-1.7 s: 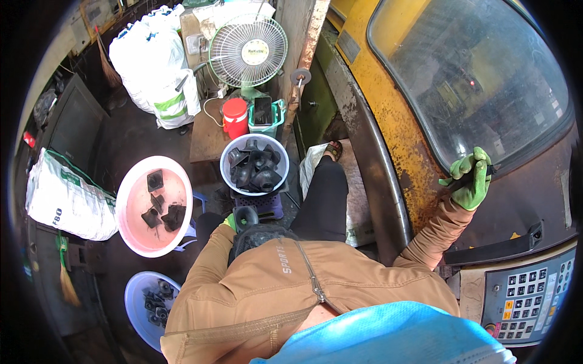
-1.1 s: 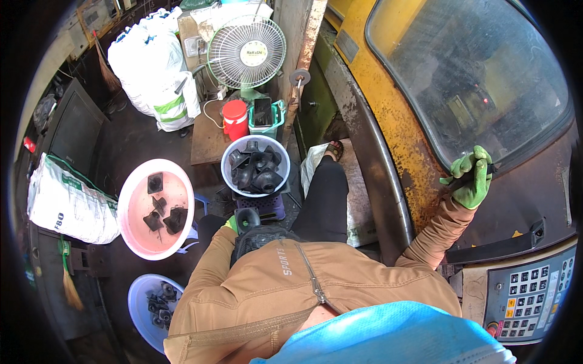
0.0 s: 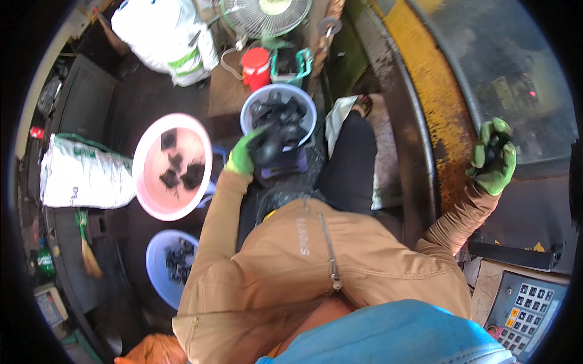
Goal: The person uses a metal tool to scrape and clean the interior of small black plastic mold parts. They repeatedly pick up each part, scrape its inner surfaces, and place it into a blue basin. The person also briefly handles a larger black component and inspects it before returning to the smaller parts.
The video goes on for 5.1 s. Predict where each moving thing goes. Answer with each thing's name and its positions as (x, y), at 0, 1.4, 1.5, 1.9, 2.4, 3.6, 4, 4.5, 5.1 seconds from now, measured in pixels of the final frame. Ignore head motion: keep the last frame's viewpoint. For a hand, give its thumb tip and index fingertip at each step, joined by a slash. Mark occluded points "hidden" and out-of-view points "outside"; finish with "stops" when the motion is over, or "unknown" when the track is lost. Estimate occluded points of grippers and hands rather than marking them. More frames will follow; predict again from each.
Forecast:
black plastic horn-shaped part: (266, 147) (323, 159) (323, 165) (317, 153) (315, 149) (323, 156) (320, 182) (270, 122) (281, 129)
metal scraping tool with green-tipped handle: (492, 152) hidden hidden hidden hidden hidden hidden (344, 149) (342, 148)
left hand: (267, 146)/(270, 133) (328, 172)/(332, 142) (325, 181)/(335, 152) (309, 175)/(328, 136) (328, 162)/(323, 133) (332, 168)/(328, 138) (323, 199)/(340, 174) (270, 116)/(288, 108) (312, 146)/(311, 126)
right hand: (503, 138)/(492, 118) (309, 180)/(299, 148) (313, 188)/(300, 153) (304, 171)/(297, 144) (305, 157)/(294, 133) (306, 177)/(301, 140) (309, 176)/(295, 156) (347, 128)/(332, 135) (328, 155)/(321, 141)

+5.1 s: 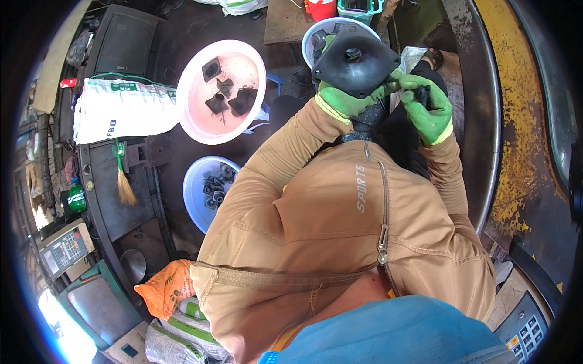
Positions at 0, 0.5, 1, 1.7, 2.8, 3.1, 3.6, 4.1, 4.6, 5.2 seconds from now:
black plastic horn-shaped part: (355, 60) (354, 51) (371, 55) (380, 61) (380, 61) (370, 68) (358, 66) (356, 65) (359, 50) (370, 57)
metal scraping tool with green-tipped handle: (422, 96) (410, 87) (419, 67) (418, 60) (421, 74) (405, 82) (403, 68) (396, 75) (390, 77) (394, 72)
left hand: (388, 85)/(389, 63) (374, 59)/(373, 45) (357, 60)/(374, 42) (384, 92)/(376, 51) (378, 83)/(367, 30) (339, 37)/(377, 39) (340, 30)/(371, 38) (337, 28)/(371, 35) (345, 38)/(357, 10) (348, 95)/(357, 9)
right hand: (406, 99)/(400, 82) (399, 79)/(392, 71) (408, 48)/(399, 36) (406, 51)/(393, 39) (409, 64)/(400, 54) (398, 66)/(389, 59) (404, 73)/(392, 55) (394, 77)/(386, 61) (386, 73)/(374, 67) (388, 70)/(374, 52)

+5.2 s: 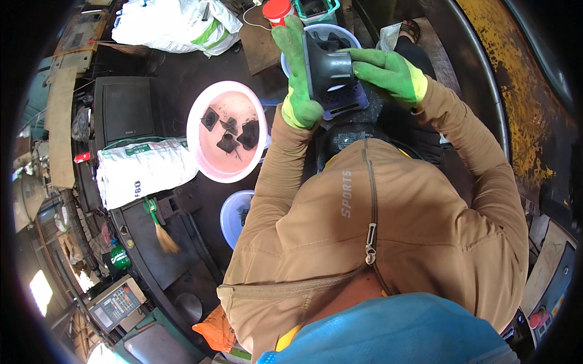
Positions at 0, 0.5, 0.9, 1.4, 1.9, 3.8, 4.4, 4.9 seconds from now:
black plastic horn-shaped part: (326, 66) (329, 79) (326, 78) (312, 67) (313, 72) hidden hidden hidden
black plastic horn-shaped part: hidden hidden hidden hidden hidden (328, 59) (346, 63) (359, 72)
metal scraping tool with green-tipped handle: (365, 65) (366, 60) (367, 70) (360, 79) (384, 117) (382, 90) hidden hidden
left hand: (315, 113)/(300, 23) (297, 53)/(343, 52) (297, 52)/(331, 42) (283, 71)/(305, 24) (336, 109)/(279, 26) (343, 80)/(354, 71) (341, 70)/(327, 44) (377, 79)/(354, 55)
right hand: (356, 67)/(339, 54) (364, 65)/(343, 51) (369, 69)/(351, 55) (354, 79)/(344, 69) (357, 75)/(343, 93) (378, 67)/(369, 69) (351, 74)/(344, 56) (345, 76)/(335, 59)

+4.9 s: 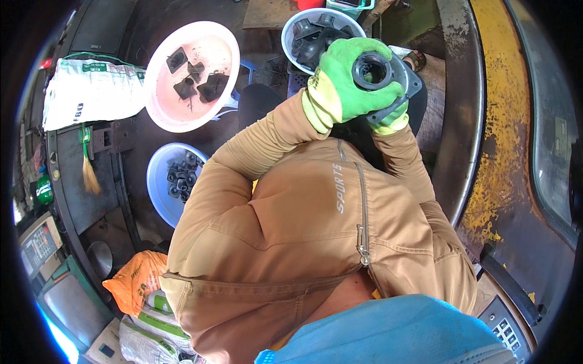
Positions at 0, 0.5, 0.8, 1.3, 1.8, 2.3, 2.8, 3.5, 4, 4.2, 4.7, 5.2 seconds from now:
black plastic horn-shaped part: (383, 80) (370, 113) (373, 86) (372, 88) (367, 116) (369, 76) (363, 106) (376, 73) (365, 94) (365, 119) (317, 42) (319, 46)
left hand: (397, 95)/(387, 62) (371, 134)/(390, 106) (362, 105)/(386, 61) (382, 107)/(386, 74) (366, 138)/(386, 112) (383, 98)/(378, 60) (370, 124)/(383, 92) (387, 97)/(381, 55) (377, 118)/(386, 83) (362, 141)/(386, 117) (336, 59)/(340, 38) (334, 62)/(337, 56)
right hand: (363, 75)/(360, 54) (351, 134)/(343, 99) (344, 96)/(347, 66) (348, 92)/(348, 63) (346, 128)/(341, 95) (361, 77)/(350, 50) (341, 117)/(338, 74) (360, 74)/(369, 43) (352, 105)/(342, 77) (348, 111)/(334, 92) (390, 76)/(374, 79) (392, 74)/(375, 75)

